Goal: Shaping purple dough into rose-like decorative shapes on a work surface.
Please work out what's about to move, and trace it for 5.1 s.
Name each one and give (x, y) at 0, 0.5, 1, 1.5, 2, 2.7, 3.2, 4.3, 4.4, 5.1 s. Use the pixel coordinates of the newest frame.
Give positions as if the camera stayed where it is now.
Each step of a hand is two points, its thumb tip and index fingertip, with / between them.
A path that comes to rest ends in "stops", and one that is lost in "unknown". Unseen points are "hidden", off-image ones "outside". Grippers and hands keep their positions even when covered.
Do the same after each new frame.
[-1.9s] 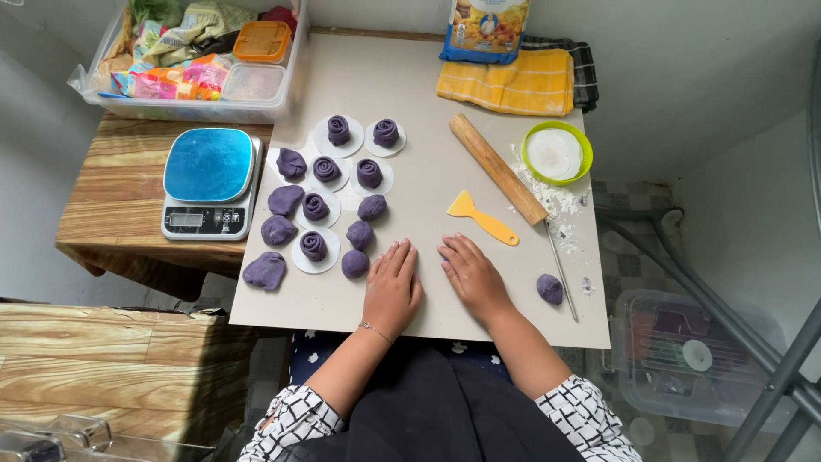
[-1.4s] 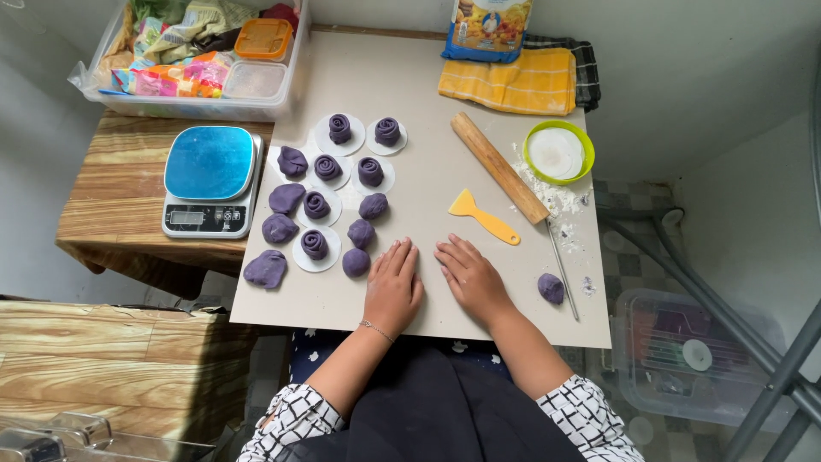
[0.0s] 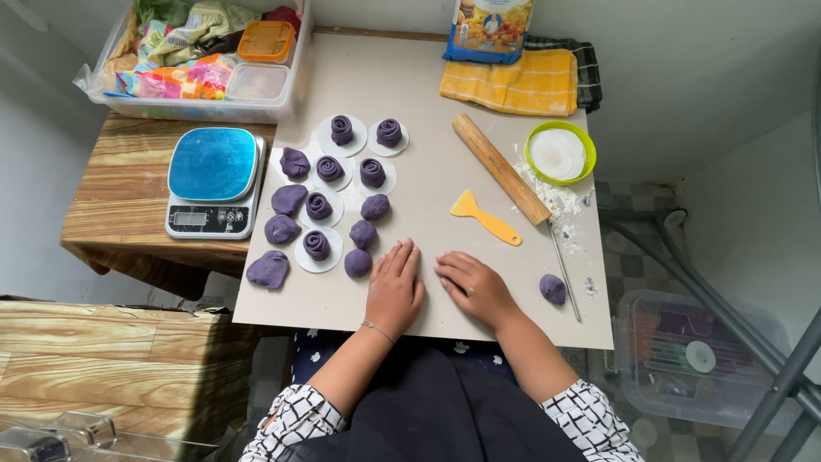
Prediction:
right hand: (441, 281)/(437, 269) (443, 275)/(437, 259) (469, 257)/(466, 237) (439, 270)/(440, 249) (441, 273)/(437, 249) (439, 278)/(437, 267) (444, 268)/(440, 255) (440, 271)/(432, 262) (438, 272)/(433, 260) (493, 244)/(486, 240)

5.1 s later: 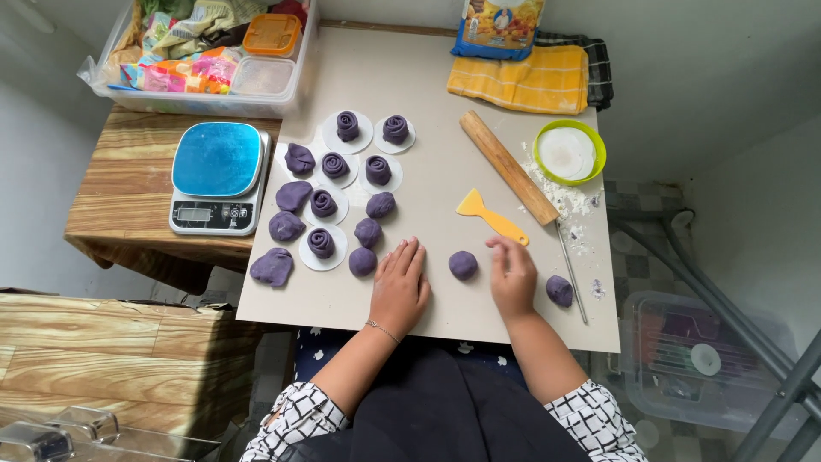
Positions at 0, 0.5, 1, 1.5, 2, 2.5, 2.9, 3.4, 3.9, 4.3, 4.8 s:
right hand: (499, 246)/(492, 241) (449, 264)/(449, 244) (442, 273)/(442, 250) (452, 273)/(459, 247) (449, 279)/(453, 252) (449, 280)/(466, 242) (448, 283)/(457, 246) (461, 261)/(453, 251) (450, 272)/(450, 251) (452, 274)/(443, 255) (458, 282)/(447, 252)

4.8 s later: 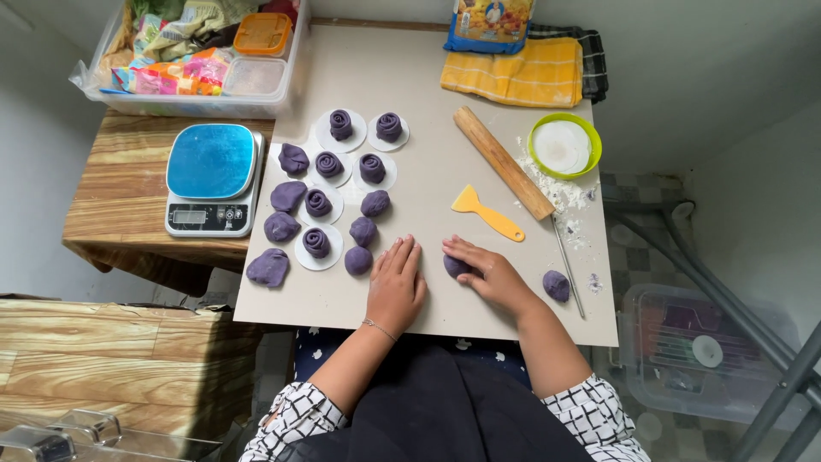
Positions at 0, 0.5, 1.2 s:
right hand: (453, 279)/(442, 249) (456, 272)/(455, 241) (440, 294)/(425, 276)

